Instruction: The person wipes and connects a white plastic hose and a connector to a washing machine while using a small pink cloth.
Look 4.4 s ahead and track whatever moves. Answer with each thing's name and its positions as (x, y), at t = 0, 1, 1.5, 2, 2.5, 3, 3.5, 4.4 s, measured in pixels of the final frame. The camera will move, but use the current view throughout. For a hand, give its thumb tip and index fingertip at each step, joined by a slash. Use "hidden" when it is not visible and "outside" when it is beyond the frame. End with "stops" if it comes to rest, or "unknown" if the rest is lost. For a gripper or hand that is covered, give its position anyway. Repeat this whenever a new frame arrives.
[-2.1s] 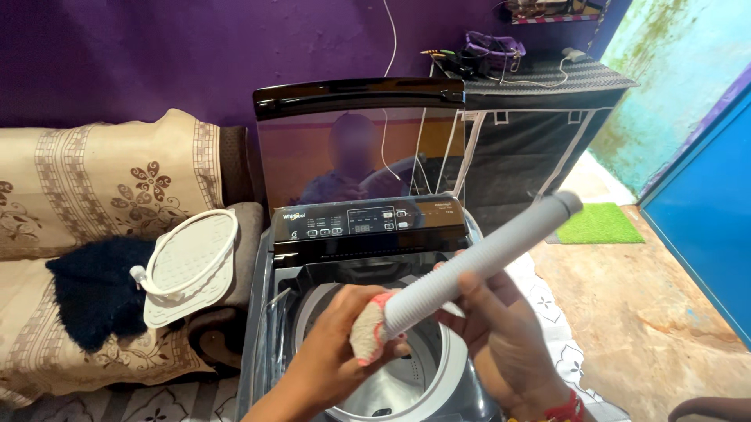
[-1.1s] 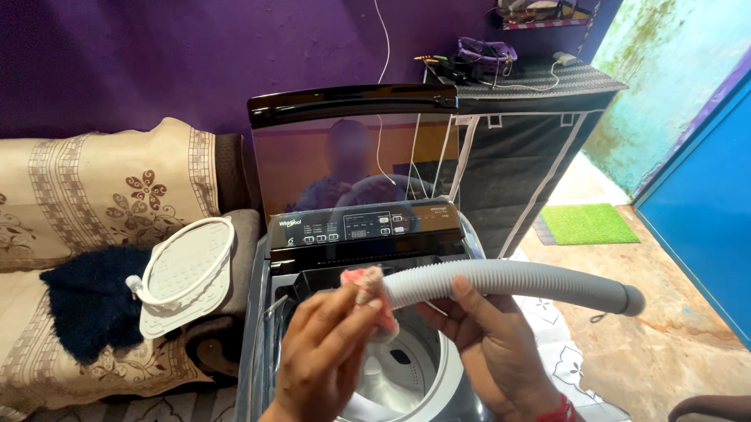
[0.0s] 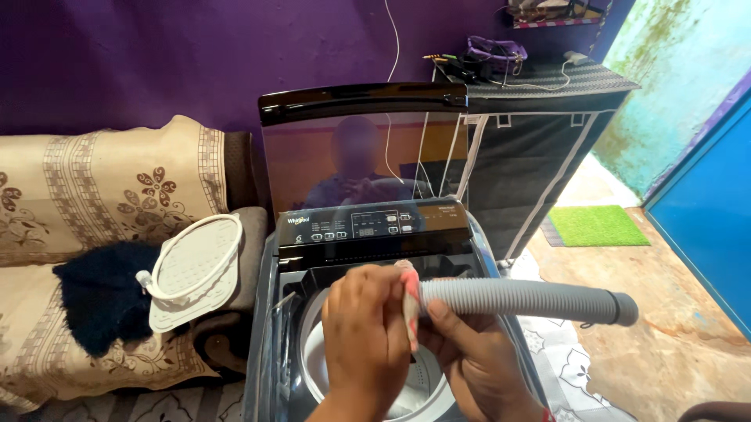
light gray corrugated plastic hose: (460, 295) (456, 292) (453, 281) (453, 281) (452, 282) (449, 283) (441, 286) (446, 280)
small pink cloth: (410, 299) (400, 303) (400, 286) (399, 281) (407, 289) (399, 292) (384, 287) (396, 293)
left hand: (399, 292)/(402, 273) (395, 312)/(397, 285) (402, 317)/(405, 286) (408, 323)/(391, 276) (399, 302)/(403, 271) (391, 300)/(397, 271) (373, 286)/(384, 282) (391, 321)/(393, 277)
right hand: (438, 302)/(425, 290) (438, 301)/(424, 287) (436, 296)/(422, 284) (438, 293)/(430, 277) (440, 293)/(428, 274) (432, 294)/(420, 284) (425, 299)/(415, 284) (433, 291)/(421, 279)

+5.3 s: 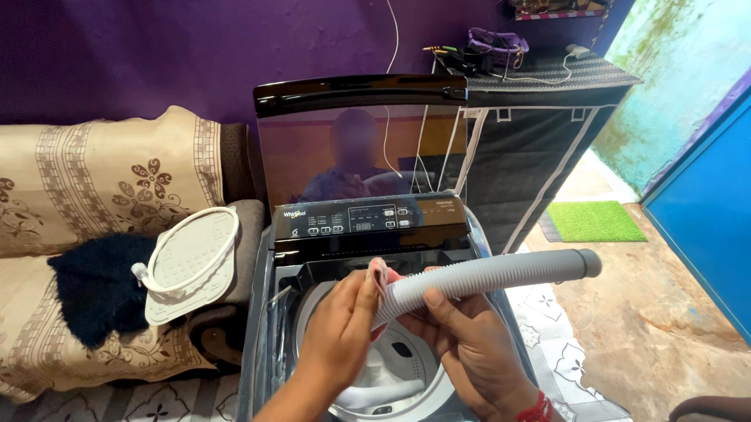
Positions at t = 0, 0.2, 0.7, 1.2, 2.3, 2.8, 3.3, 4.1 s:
light gray corrugated plastic hose: (441, 282) (447, 279) (444, 279) (443, 274) (434, 277) (449, 274) (445, 268) (464, 264)
small pink cloth: (379, 284) (399, 292) (388, 284) (395, 292) (382, 286) (403, 294) (405, 287) (428, 282)
left hand: (373, 282)/(389, 278) (391, 314)/(396, 274) (380, 298)/(388, 273) (389, 311)/(395, 266) (381, 296)/(394, 278) (394, 324)/(405, 281) (399, 323)/(421, 281) (415, 333)/(441, 311)
right hand: (437, 292)/(426, 277) (437, 287)/(423, 276) (440, 288)/(429, 270) (438, 284)/(423, 274) (450, 281)/(433, 264) (445, 281)/(435, 270) (458, 271)/(442, 262) (476, 261)/(450, 251)

